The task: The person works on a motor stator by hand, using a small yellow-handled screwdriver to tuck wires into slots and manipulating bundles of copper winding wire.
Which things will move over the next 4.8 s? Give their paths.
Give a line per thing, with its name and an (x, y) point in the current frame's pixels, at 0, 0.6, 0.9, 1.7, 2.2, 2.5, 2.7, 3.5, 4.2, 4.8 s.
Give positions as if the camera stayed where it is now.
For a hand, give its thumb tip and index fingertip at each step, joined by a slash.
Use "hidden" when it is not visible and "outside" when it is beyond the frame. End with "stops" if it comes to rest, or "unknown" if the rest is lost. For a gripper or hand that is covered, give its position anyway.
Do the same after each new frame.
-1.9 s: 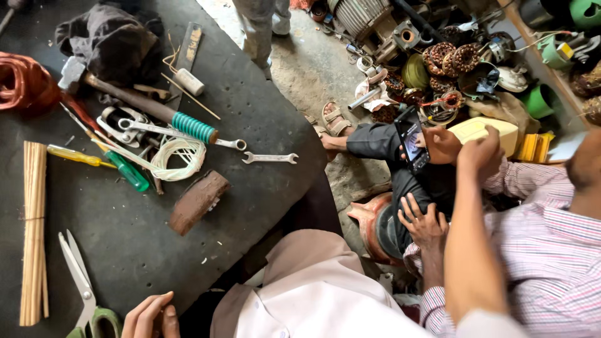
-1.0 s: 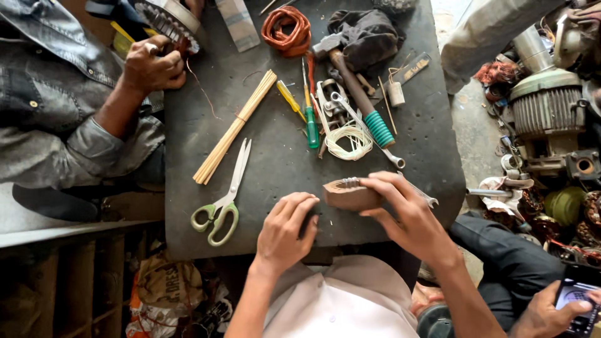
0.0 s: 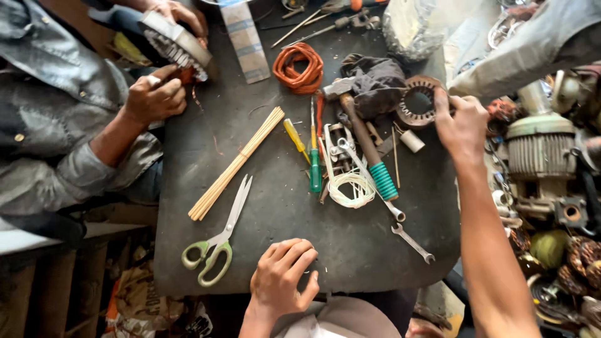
bare rusty stator core: (419, 100) (428, 110) stops
stator with copper wire bundles: hidden hidden outside (546, 330) (562, 324) (476, 285) (379, 254) (303, 243) (315, 257) (325, 226)
left hand: (313, 273)/(312, 252) (330, 282)/(333, 268) (377, 318)/(377, 289) (506, 329)/(509, 278) outside/(531, 290) (476, 316)/(469, 258) (370, 268)/(364, 231) (299, 233)/(292, 210) (322, 240)/(291, 208) (317, 219)/(319, 170)
right hand: (441, 91)/(449, 98) (393, 305)/(395, 295) outside (509, 319)/(578, 335) (543, 307)/(541, 291) (461, 269)/(454, 249) (379, 245)/(373, 223) (308, 258)/(302, 230) (351, 247)/(347, 223) (344, 227)/(347, 219)

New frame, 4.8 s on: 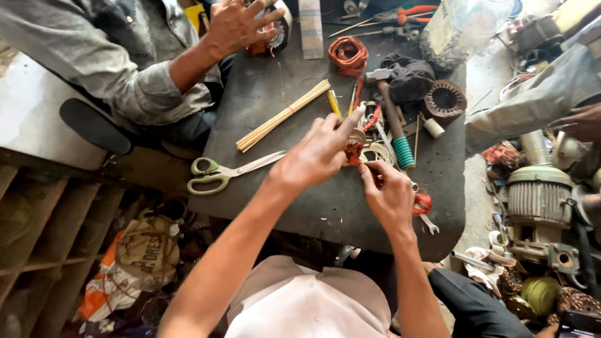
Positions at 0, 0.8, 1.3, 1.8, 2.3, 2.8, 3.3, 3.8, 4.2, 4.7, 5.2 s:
stator with copper wire bundles: (353, 146) (347, 145) (345, 148) (345, 156) (337, 165) (348, 182) (339, 176) (347, 169) (345, 167) (341, 176) (353, 172)
left hand: (343, 154)/(358, 107) (337, 162)/(344, 125) (334, 167)/(338, 132) (335, 170)/(341, 143) (337, 171)/(328, 143) (327, 189)/(336, 172) (325, 188)/(330, 165) (332, 195)/(329, 171) (328, 192)/(328, 170) (331, 189)/(327, 163) (342, 168)/(352, 149)
right hand: (363, 167)/(365, 165) (346, 181)/(348, 173) (355, 170)/(359, 163) (343, 168)/(352, 161) (333, 185)/(336, 174) (354, 197)/(368, 180) (344, 201)/(354, 187) (346, 203)/(357, 190) (346, 201)/(356, 191) (364, 185)/(361, 175) (374, 175)/(365, 152)

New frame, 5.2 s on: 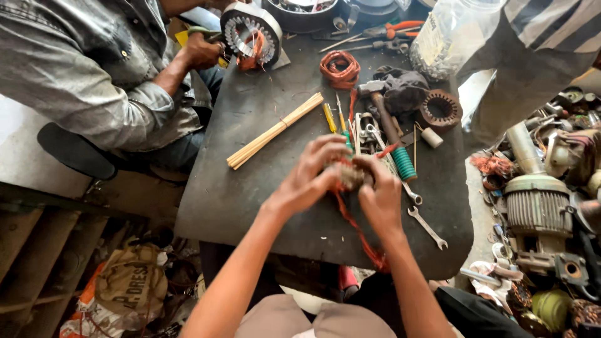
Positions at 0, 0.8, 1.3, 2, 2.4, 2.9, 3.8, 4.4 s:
stator with copper wire bundles: (347, 175) (336, 169) (340, 167) (341, 161) (339, 171) (329, 195) (308, 207) (327, 191)
left hand: (336, 173)/(344, 154) (316, 150)/(336, 151) (328, 149)/(343, 150) (339, 145)/(344, 140) (338, 145)/(350, 152) (332, 173)/(348, 165) (308, 201)/(314, 182) (327, 183)/(334, 172)
right hand: (369, 179)/(357, 156) (348, 139)/(348, 129) (351, 136)/(351, 128) (338, 209)/(339, 190) (352, 200)/(359, 181) (337, 218)/(340, 212) (357, 200)/(362, 184) (428, 226)/(423, 221)

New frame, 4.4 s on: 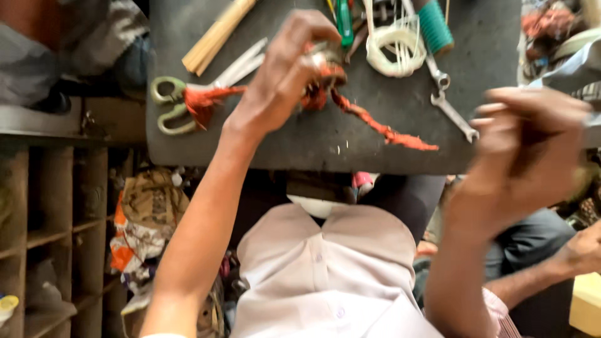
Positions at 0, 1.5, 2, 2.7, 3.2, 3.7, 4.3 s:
stator with copper wire bundles: (320, 73) (321, 61) (325, 72) (323, 67) (343, 65) (339, 59) (338, 61)
left hand: (318, 59)/(330, 37) (310, 79)/(294, 37) (315, 97)/(304, 44) (310, 96)/(307, 42) (328, 90)/(321, 43) (324, 81)/(312, 39) (320, 86)/(314, 41)
right hand: (486, 114)/(480, 106) (317, 104)/(332, 82) (318, 106)/(324, 102) (319, 111)/(332, 87) (339, 107)/(357, 82) (338, 106)/(354, 79) (329, 111)/(348, 84)

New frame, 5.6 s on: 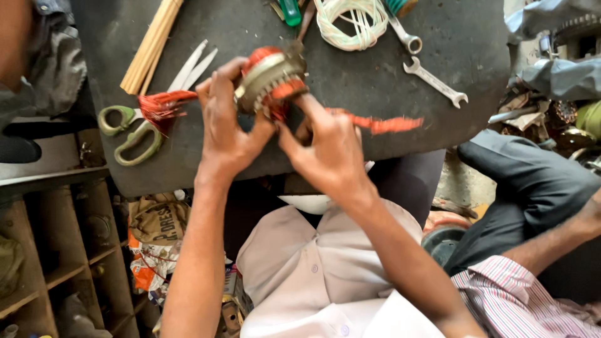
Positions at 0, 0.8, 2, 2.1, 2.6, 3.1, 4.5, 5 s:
stator with copper wire bundles: (272, 80) (266, 79) (264, 78) (261, 76) (262, 74) (263, 75) (262, 77) (269, 83)
left hand: (267, 113)/(246, 62) (261, 110)/(240, 61) (263, 109)/(241, 61) (259, 106)/(236, 58) (257, 105)/(235, 59) (260, 102)/(239, 61) (256, 107)/(238, 63) (223, 103)/(246, 62)
right hand: (281, 128)/(288, 98) (264, 137)/(280, 102) (277, 141)/(290, 92) (275, 136)/(286, 89) (276, 131)/(284, 88) (278, 124)/(283, 88) (268, 138)/(278, 94) (269, 129)/(275, 104)

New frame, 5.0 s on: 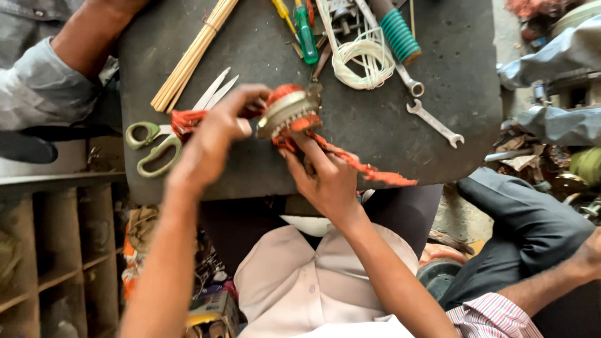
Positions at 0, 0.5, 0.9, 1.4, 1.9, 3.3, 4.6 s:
stator with copper wire bundles: (290, 113) (287, 106) (289, 109) (292, 107) (288, 106) (279, 98) (296, 102)
left hand: (249, 127)/(272, 93) (274, 102)/(263, 104) (275, 109)/(261, 103) (271, 112)/(287, 113) (274, 143)/(275, 84) (269, 114)/(259, 82) (288, 114)/(271, 78)
right hand: (286, 153)/(294, 131) (291, 149)/(299, 130) (292, 147)/(301, 129) (293, 147)/(306, 119) (290, 140)/(299, 118) (288, 129)/(301, 110) (311, 195)/(320, 179)

